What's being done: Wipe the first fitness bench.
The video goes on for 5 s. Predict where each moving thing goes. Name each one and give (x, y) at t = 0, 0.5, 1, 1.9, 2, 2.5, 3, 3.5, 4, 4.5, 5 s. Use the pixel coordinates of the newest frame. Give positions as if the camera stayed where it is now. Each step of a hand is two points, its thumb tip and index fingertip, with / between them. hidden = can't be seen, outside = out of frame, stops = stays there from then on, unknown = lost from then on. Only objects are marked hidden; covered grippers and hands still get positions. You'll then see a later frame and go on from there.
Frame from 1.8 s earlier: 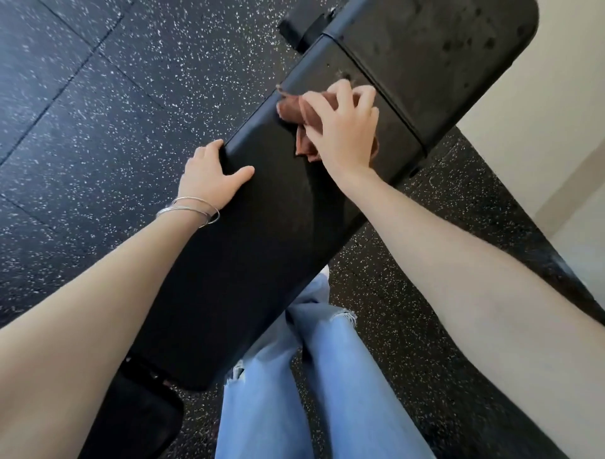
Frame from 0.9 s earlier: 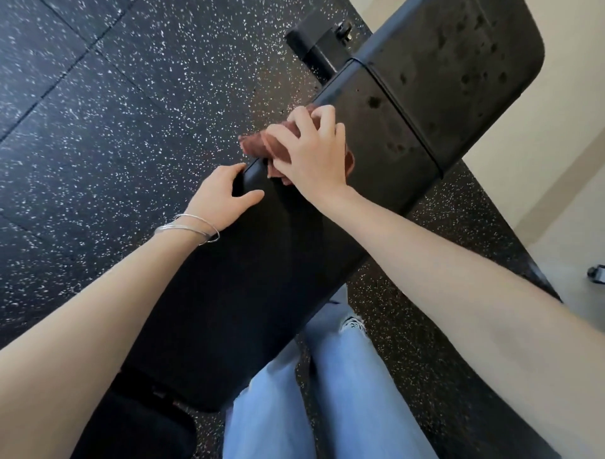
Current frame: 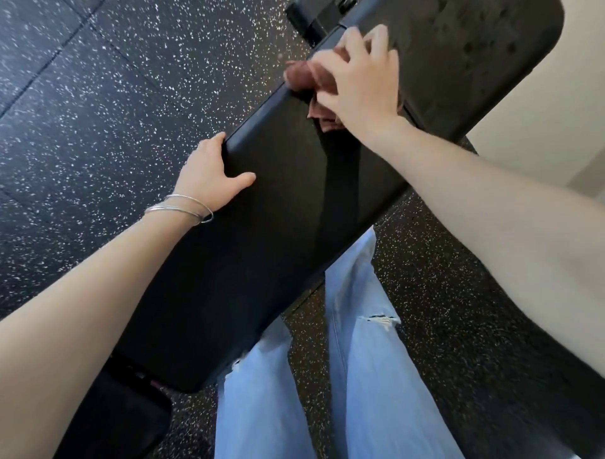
reddish-brown cleaning cloth: (336, 87) (317, 109) (375, 66) (403, 121) (422, 147) (493, 62) (447, 131) (409, 47) outside (424, 69) outside
left hand: (253, 173)/(223, 132) (282, 156)/(241, 112) (294, 141)/(252, 97) (329, 102)/(291, 55) (333, 98)/(296, 50) (344, 89)/(308, 43) (361, 77)/(322, 28) (356, 83)/(325, 32) (356, 69)/(325, 24) (363, 60)/(334, 12) (359, 64)/(334, 25)
right hand: (326, 84)/(327, 57) (303, 123)/(297, 91) (361, 81)/(364, 55) (396, 135)/(396, 110) (414, 160)/(415, 137) (487, 51)/(497, 38) (438, 144)/(439, 121) (397, 45)/(404, 17) outside (417, 85)/(424, 59) outside

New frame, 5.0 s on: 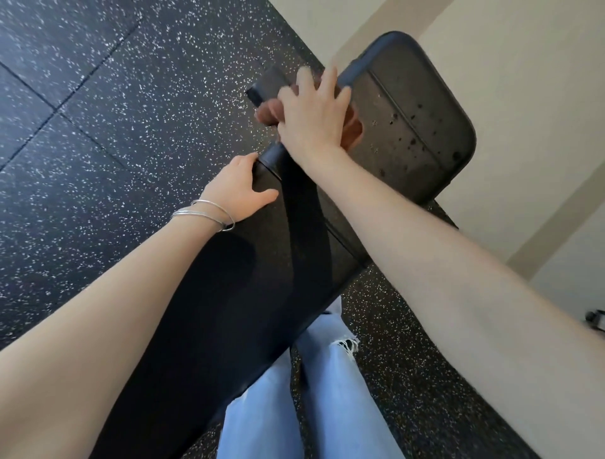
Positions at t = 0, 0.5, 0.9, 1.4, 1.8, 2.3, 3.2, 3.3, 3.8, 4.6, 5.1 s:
reddish-brown cleaning cloth: (302, 118) (369, 117) (352, 205) (379, 218) (439, 172) (439, 180) (442, 150) (461, 162) (368, 46) (346, 68) (414, 172)
left hand: (276, 191)/(256, 152) (277, 190)/(254, 145) (304, 170)/(274, 124) (331, 160)/(299, 110) (335, 154)/(302, 107) (340, 148)/(302, 105) (345, 127)/(303, 99) (346, 128)/(303, 99) (345, 132)/(303, 100) (324, 149)/(294, 105) (303, 169)/(274, 126)
right hand: (288, 114)/(292, 97) (358, 114)/(368, 95) (344, 221)/(346, 197) (365, 227)/(379, 210) (433, 170)/(447, 157) (429, 184)/(440, 163) (436, 161)/(438, 136) (452, 176)/(455, 148) (346, 44)/(347, 15) (322, 67)/(328, 39) (402, 183)/(406, 158)

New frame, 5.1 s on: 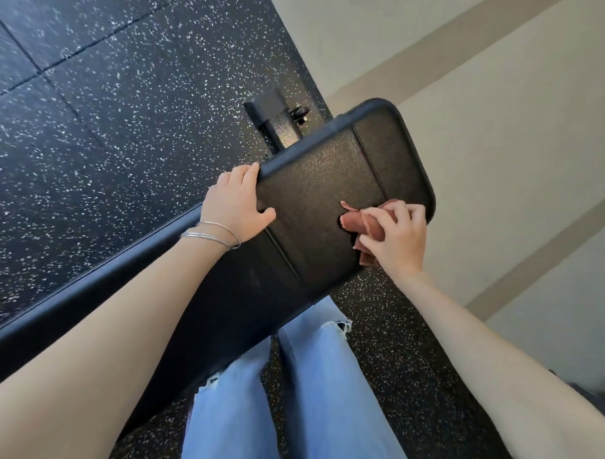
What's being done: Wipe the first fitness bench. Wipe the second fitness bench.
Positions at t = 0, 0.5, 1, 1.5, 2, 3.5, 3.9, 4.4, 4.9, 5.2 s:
reddish-brown cleaning cloth: (373, 229) (290, 136) (298, 162) (276, 293) (265, 355) hidden hidden hidden hidden hidden
left hand: (272, 206)/(254, 159) (257, 211)/(233, 169) (216, 250)/(182, 211) (170, 283)/(124, 253) (176, 405)/(127, 373) unknown
right hand: (362, 236)/(369, 215) (270, 139)/(272, 115) (284, 162)/(292, 140) (282, 302)/(270, 291) (256, 369)/(243, 346) unknown

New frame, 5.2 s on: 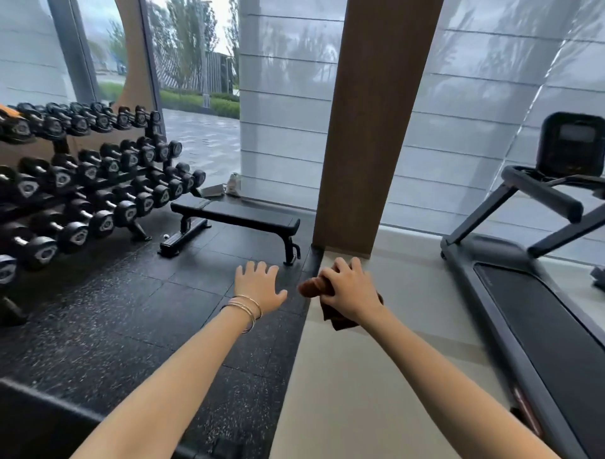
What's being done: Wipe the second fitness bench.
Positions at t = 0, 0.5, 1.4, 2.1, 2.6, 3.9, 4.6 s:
reddish-brown cleaning cloth: (333, 295) (357, 272) (344, 215) (314, 196) (300, 189) (290, 212) (289, 222)
left hand: (286, 288)/(276, 265) (315, 261)/(303, 243) (312, 213)/(304, 205) (292, 193)/(287, 187) (280, 187)/(277, 183) (280, 208)/(282, 207) (283, 218)/(284, 215)
right hand: (318, 290)/(321, 272) (346, 267)/(347, 254) (338, 213)/(337, 207) (310, 195)/(309, 191) (297, 188)/(297, 185) (289, 211)/(291, 210) (288, 223)/(290, 221)

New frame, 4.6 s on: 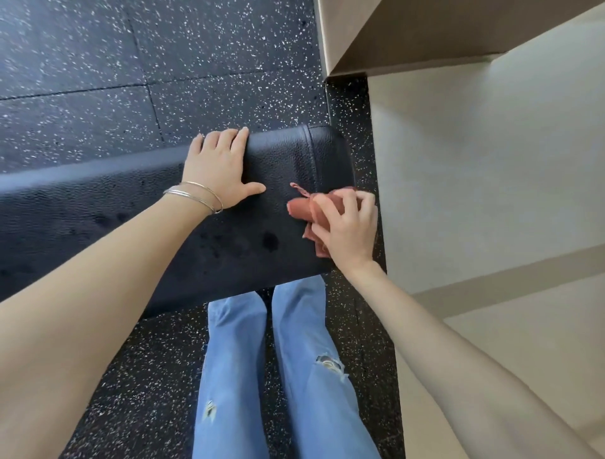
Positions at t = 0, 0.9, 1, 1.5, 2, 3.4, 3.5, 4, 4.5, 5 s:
reddish-brown cleaning cloth: (321, 218) (327, 181) (317, 139) (320, 268) (281, 154) (222, 158) (237, 179) (163, 156) (287, 149) (138, 217)
left hand: (264, 184)/(244, 124) (259, 187)/(235, 125) (249, 188)/(221, 126) (229, 186)/(193, 131) (232, 190)/(195, 132) (168, 185)/(152, 149) (163, 188)/(146, 149) (107, 182)/(78, 152) (116, 193)/(79, 162) (72, 206)/(44, 166)
right hand: (315, 222)/(320, 202) (321, 175)/(327, 156) (309, 123)/(318, 103) (316, 283)/(318, 264) (266, 149)/(274, 126) (208, 153)/(215, 131) (230, 181)/(234, 156) (139, 149)/(154, 127) (274, 146)/(286, 134) (147, 245)/(135, 219)

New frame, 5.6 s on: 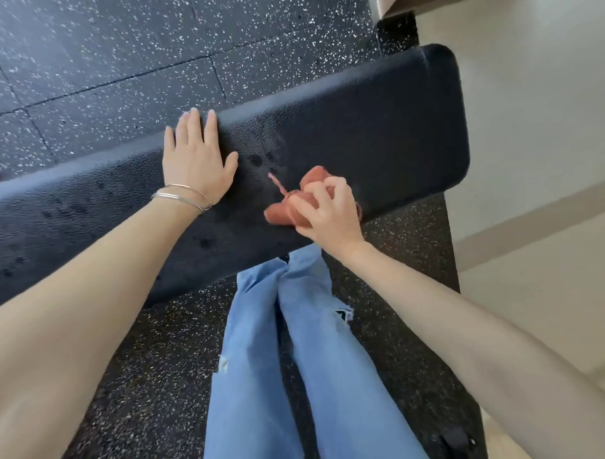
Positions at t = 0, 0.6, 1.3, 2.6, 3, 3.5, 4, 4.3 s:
reddish-brown cleaning cloth: (305, 203) (298, 229) (280, 242) (269, 138) (206, 128) (271, 102) (271, 140) (218, 173)
left hand: (233, 151)/(208, 110) (246, 157)/(214, 119) (241, 164)/(219, 123) (162, 161)/(140, 125) (165, 160)/(145, 124) (152, 161)/(127, 129) (133, 173)/(103, 138) (133, 174)/(101, 134)
right hand: (300, 216)/(297, 200) (295, 239)/(288, 231) (275, 250)/(267, 243) (266, 134)/(279, 114) (194, 124)/(202, 96) (257, 93)/(273, 74) (267, 143)/(272, 117) (210, 179)/(221, 160)

